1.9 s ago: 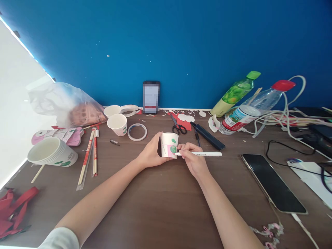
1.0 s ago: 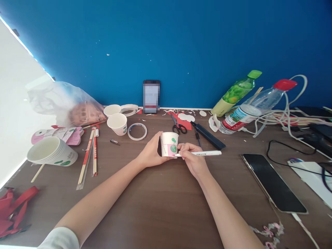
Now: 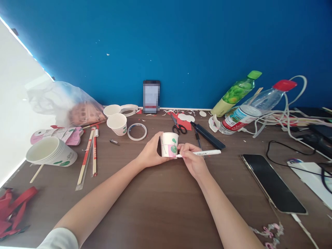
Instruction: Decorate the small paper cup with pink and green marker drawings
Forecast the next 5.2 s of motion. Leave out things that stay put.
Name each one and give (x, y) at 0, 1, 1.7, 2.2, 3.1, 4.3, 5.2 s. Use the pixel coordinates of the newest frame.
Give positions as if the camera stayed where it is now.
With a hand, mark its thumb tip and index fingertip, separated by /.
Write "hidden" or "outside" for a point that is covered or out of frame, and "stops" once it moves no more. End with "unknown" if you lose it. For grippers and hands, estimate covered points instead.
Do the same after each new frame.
right hand: (181, 153)/(187, 157) (183, 144)/(188, 155) (182, 144)/(189, 155) (182, 144)/(188, 155) (179, 148)/(187, 156) (178, 148)/(187, 158) (183, 141)/(187, 154)

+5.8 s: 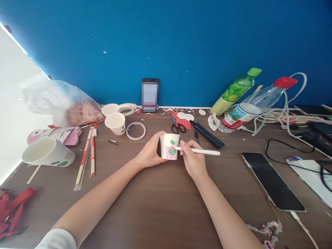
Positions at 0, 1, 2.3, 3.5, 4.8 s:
right hand: (182, 141)/(185, 153) (181, 140)/(185, 152) (179, 141)/(186, 153) (176, 145)/(186, 156) (180, 141)/(187, 153)

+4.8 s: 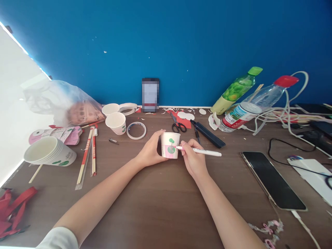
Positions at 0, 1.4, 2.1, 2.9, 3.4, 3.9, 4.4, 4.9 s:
right hand: (181, 141)/(188, 153) (181, 141)/(188, 153) (179, 142)/(188, 154) (177, 146)/(188, 156) (180, 142)/(186, 149) (180, 150)/(188, 157) (183, 140)/(188, 152) (182, 141)/(187, 152)

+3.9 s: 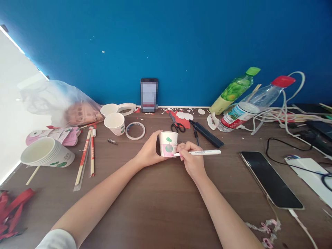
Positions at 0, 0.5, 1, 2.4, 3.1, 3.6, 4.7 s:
right hand: (178, 150)/(187, 157) (182, 140)/(186, 152) (181, 141)/(186, 152) (178, 144)/(188, 154) (176, 147)/(188, 156) (182, 140)/(191, 153) (177, 142)/(189, 153)

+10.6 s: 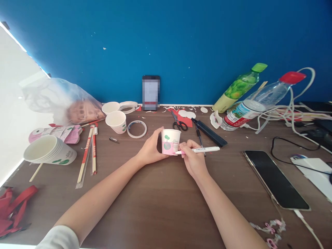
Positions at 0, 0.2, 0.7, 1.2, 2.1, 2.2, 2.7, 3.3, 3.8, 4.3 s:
right hand: (178, 144)/(189, 153) (178, 146)/(188, 154) (188, 137)/(183, 143) (182, 140)/(188, 151) (181, 142)/(186, 152) (181, 142)/(187, 152) (180, 143)/(189, 153) (179, 145)/(189, 154) stops

